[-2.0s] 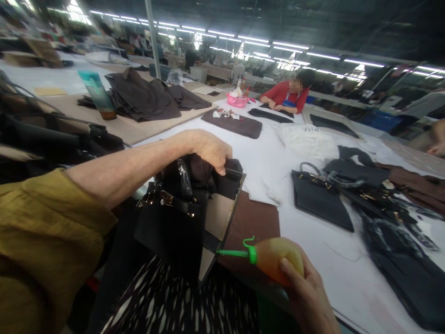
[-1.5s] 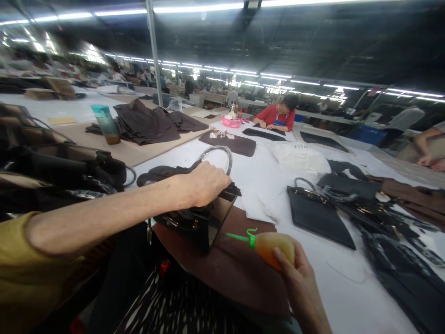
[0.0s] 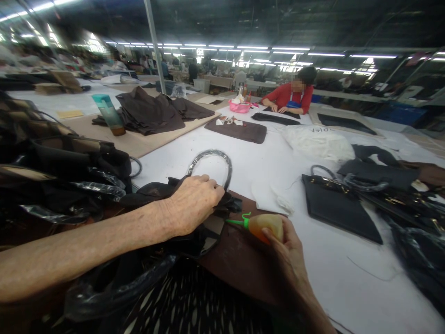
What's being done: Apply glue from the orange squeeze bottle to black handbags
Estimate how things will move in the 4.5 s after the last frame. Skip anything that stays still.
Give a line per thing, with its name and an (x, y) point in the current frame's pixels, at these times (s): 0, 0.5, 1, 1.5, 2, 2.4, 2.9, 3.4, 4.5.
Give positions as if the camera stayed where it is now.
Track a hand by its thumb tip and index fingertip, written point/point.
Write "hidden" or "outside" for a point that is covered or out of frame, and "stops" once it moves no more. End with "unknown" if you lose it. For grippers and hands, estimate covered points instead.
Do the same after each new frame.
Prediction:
orange squeeze bottle with green nozzle: (266, 228) (264, 236) (261, 242) (261, 241) (262, 247) (261, 246) (264, 249) (261, 258) (263, 283)
black handbag with wrapped handles: (177, 230) (175, 235) (172, 250) (172, 252) (169, 258) (170, 258) (168, 261) (169, 261) (164, 267)
left hand: (213, 206)/(214, 201) (211, 209)/(213, 203) (202, 225)/(212, 211) (200, 228)/(213, 213) (197, 233)/(213, 216) stops
right hand: (266, 226)/(271, 217) (264, 234)/(268, 225) (262, 240)/(266, 231) (261, 238)/(266, 230) (262, 243)/(266, 238) (258, 245)/(268, 235) (265, 243)/(268, 239) (262, 251)/(264, 246) (264, 275)/(262, 265)

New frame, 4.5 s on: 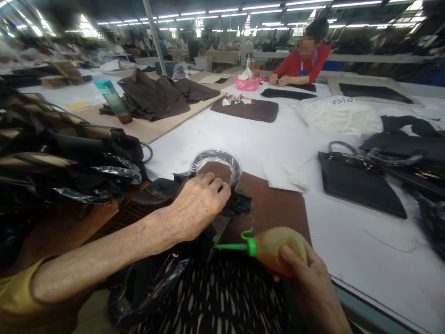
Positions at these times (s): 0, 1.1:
right hand: (280, 243)/(277, 235) (281, 246)/(287, 235)

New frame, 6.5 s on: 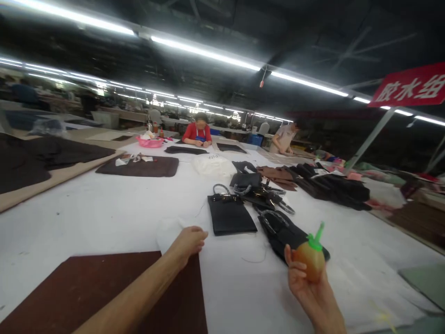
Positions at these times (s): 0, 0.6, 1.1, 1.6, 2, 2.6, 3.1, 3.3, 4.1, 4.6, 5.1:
orange squeeze bottle with green nozzle: (309, 261) (290, 256) (302, 260) (207, 275) (178, 289) (219, 241) (215, 224) (211, 230) (188, 208) (176, 203) (173, 206)
black handbag with wrapped handles: (231, 214) (240, 209) (234, 251) outside outside outside (91, 329) (128, 308) (118, 300) outside (70, 322)
left hand: (207, 236)/(203, 237) (235, 211)/(231, 213) (226, 252)/(227, 251) outside outside/(128, 294) outside (158, 293)/(152, 284) (169, 283)/(163, 275) outside outside/(40, 302) outside
right hand: (315, 259)/(297, 250) (296, 255)/(280, 247) (312, 257)/(289, 248) (213, 263)/(188, 261) (193, 272)/(157, 286) (229, 227)/(203, 226) (231, 205)/(210, 206) (230, 212)/(207, 215) (198, 196)/(189, 192) (182, 187)/(175, 187) (180, 189)/(172, 190)

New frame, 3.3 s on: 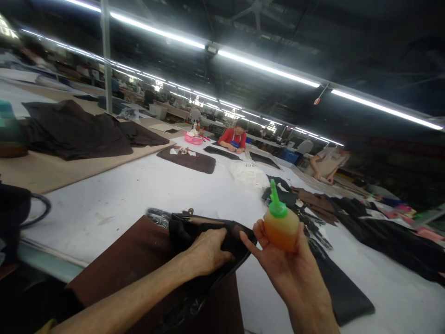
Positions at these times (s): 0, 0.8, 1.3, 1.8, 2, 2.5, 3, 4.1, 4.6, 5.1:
orange squeeze bottle with green nozzle: (281, 228) (259, 206) (250, 199) (249, 201) (253, 207) (221, 228) (223, 237) (231, 238) (252, 250) (270, 260)
black handbag with wrapped handles: (205, 260) (201, 252) (176, 253) (182, 251) (177, 260) (158, 280) (148, 284) (166, 283) (175, 271) outside
left hand: (231, 256)/(226, 249) (180, 281)/(176, 287) (153, 238)/(172, 232) (208, 272)/(203, 273) (190, 274)/(179, 280) (154, 248)/(131, 280) (159, 232)/(164, 210) (170, 232)/(170, 226) (177, 207)/(181, 204) (154, 254)/(164, 251)
right hand: (302, 220)/(278, 216) (272, 199)/(259, 194) (261, 189)/(248, 187) (260, 190)/(247, 189) (264, 197)/(249, 195) (234, 209)/(214, 214) (240, 217)/(216, 223) (249, 218)/(227, 223) unknown

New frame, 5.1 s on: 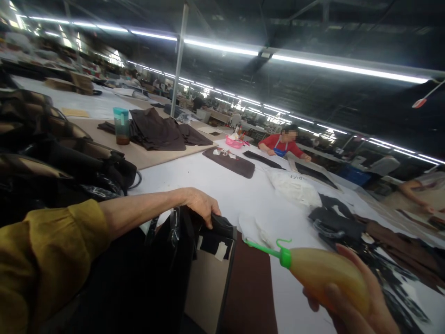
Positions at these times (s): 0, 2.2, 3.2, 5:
orange squeeze bottle with green nozzle: (325, 276) (285, 256) hidden (284, 288)
black handbag with wrapped handles: (184, 274) (174, 274) (167, 274) (195, 221)
left hand: (209, 231)/(214, 232) (202, 222)/(208, 227) (201, 221)/(206, 226) (213, 189)/(219, 186)
right hand: (324, 278)/(331, 249) (284, 256)/(291, 238) unknown

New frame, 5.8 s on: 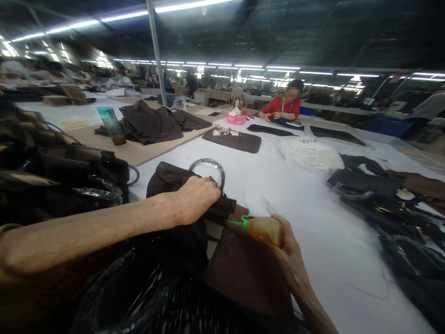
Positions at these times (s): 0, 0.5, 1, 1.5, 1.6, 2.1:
orange squeeze bottle with green nozzle: (264, 231) (261, 236) (261, 234) (262, 242) (260, 243) (259, 248)
black handbag with wrapped handles: (184, 223) (181, 229) (180, 234) (175, 251) (174, 254) (171, 257)
left hand: (203, 203)/(209, 203) (203, 204)/(208, 206) (201, 210)/(207, 212) (196, 222)/(204, 221) (195, 226)/(203, 225) (194, 228)/(202, 230)
right hand: (263, 233)/(272, 217) (261, 237)/(267, 224) (259, 235)/(267, 222) (261, 243)/(268, 230) (260, 243)/(267, 230) (258, 248)/(264, 235)

